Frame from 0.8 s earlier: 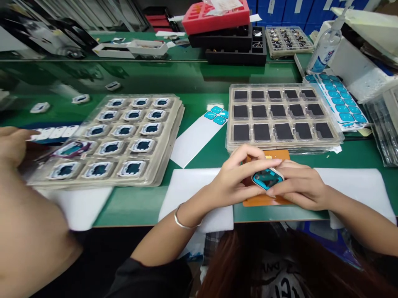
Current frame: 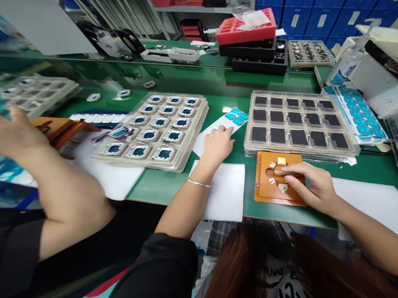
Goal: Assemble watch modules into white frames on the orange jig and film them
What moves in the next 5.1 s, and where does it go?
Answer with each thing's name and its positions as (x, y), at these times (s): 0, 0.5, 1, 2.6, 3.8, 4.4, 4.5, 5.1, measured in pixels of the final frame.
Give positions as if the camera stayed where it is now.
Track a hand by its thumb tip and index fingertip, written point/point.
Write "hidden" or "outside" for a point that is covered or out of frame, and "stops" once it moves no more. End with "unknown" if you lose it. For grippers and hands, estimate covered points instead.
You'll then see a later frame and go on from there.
watch case with white frame: (232, 126) (224, 133) (227, 120) (215, 99) hidden hidden hidden hidden
left hand: (230, 139)/(232, 127) (228, 145)/(223, 138) (230, 134)/(223, 133) (232, 129)/(222, 116) unknown
right hand: (288, 178)/(281, 173) (285, 181)/(279, 181) (283, 182)/(278, 184) (309, 147)/(305, 142) (322, 153)/(323, 152) (312, 155)/(306, 152) (311, 155)/(304, 153) (300, 159)/(294, 158)

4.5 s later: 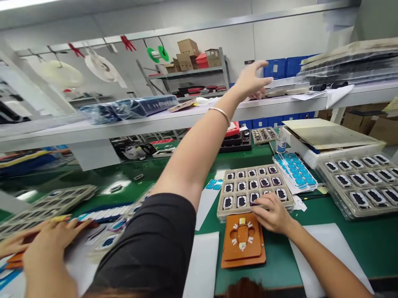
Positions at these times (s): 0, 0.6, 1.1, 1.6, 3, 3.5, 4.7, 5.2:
clear plastic tray with black pads: (284, 84) (290, 81) (290, 78) (287, 86) (273, 85) (267, 66) (267, 90) (264, 93)
left hand: (270, 77)/(266, 77) (284, 74)/(275, 85) (280, 71)/(272, 74) (275, 92)/(274, 89) (258, 97)/(265, 95) (259, 99)/(268, 100) (254, 91)/(254, 92) (209, 177)/(210, 172)
right hand: (258, 211)/(251, 211) (252, 216)/(248, 216) (251, 220)/(248, 221) (250, 220)/(249, 220) (252, 213)/(250, 214) (255, 208)/(253, 210) (254, 211)/(254, 211) (260, 201)/(259, 203)

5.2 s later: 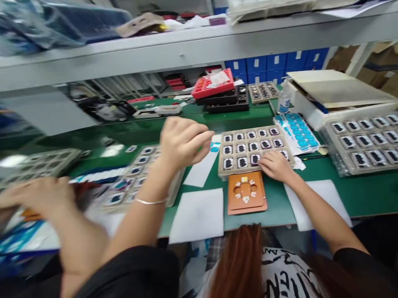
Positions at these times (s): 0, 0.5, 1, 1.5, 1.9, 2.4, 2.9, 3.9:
purple watch case with white frame: (255, 159) (255, 159) (255, 159) (255, 159) (254, 161) (259, 159) (245, 180) (250, 186)
white sticker backing strip: (202, 168) (197, 167) stops
left hand: (203, 139)/(203, 134) (213, 154)/(211, 153) (212, 154)/(208, 155) stops
right hand: (260, 163)/(258, 165) (260, 162)/(259, 162) (268, 154)/(266, 154) (258, 165)/(256, 162) (257, 167)/(254, 165) (263, 160)/(264, 151) (250, 183)/(250, 179) (254, 189)/(257, 191)

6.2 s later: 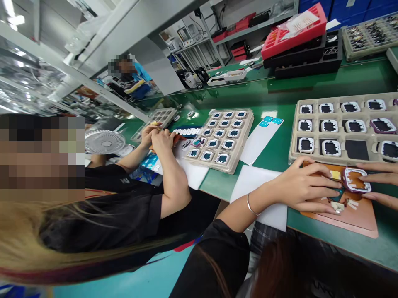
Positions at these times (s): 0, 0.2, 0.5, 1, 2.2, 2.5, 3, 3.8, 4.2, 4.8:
purple watch case with white frame: hidden (359, 180) (357, 176) (358, 177) (339, 188) (338, 188) (338, 187) (345, 200) (341, 207) (269, 139)
teal protective film: (337, 197) (338, 196) (339, 191) (340, 191) (339, 188) (337, 188) (337, 188) (344, 200) (340, 207) (271, 139)
left hand: (334, 213)/(337, 199) (334, 210)/(336, 197) (336, 212)/(341, 196) (340, 223)/(342, 195) (331, 193)/(335, 176) (333, 200)/(333, 176) (336, 202)/(334, 176) (345, 214)/(354, 183) (345, 230)/(359, 205) (278, 142)/(275, 125)

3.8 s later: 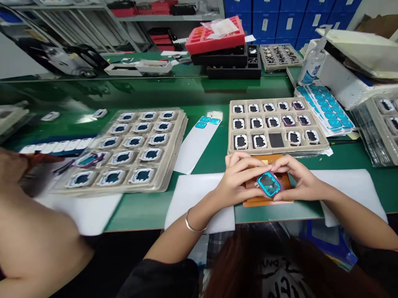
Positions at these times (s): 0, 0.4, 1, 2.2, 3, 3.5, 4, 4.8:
purple watch case with white frame: (269, 184) (264, 192) (207, 142) (203, 101) stops
watch case with white frame: (294, 137) (294, 137) (294, 137) (294, 137) (294, 137) (294, 137) (294, 138) (274, 169)
white sticker backing strip: (197, 145) (197, 145) (197, 145) (197, 145) (206, 139) (206, 141) (205, 143) (201, 145)
teal protective film: (269, 184) (265, 192) (208, 141) hidden hidden hidden hidden hidden
teal protective film: (201, 125) (201, 125) (201, 125) (201, 125) (201, 125) (208, 124) (216, 124) hidden
left hand: (271, 196)/(274, 168) (270, 210)/(277, 185) (216, 144)/(209, 127) (217, 149)/(213, 145) (221, 127)/(207, 123) unknown
right hand: (273, 201)/(271, 175) (277, 196)/(275, 204) (275, 194)/(267, 172) (277, 187)/(269, 177) (293, 143)/(290, 145) (293, 143)/(290, 145) (291, 147)/(292, 141) (282, 177)/(279, 176)

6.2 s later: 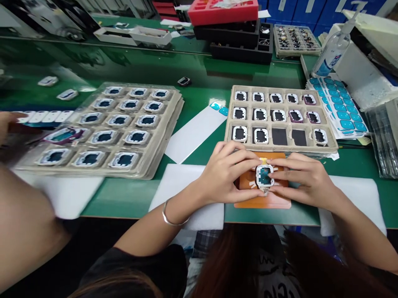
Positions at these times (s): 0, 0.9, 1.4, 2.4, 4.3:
watch case with white frame: (265, 176) (264, 177) (265, 193) (252, 142) (227, 85)
teal protective film: (265, 176) (264, 177) (260, 166) (253, 142) hidden
left hand: (266, 195)/(263, 165) (264, 190)/(262, 167) (273, 207)/(280, 182) (249, 154)/(247, 136) (229, 110)/(218, 104)
right hand: (273, 186)/(270, 179) (269, 187)/(272, 184) (278, 200)/(279, 178) (281, 164)/(282, 161) (287, 168)/(282, 167)

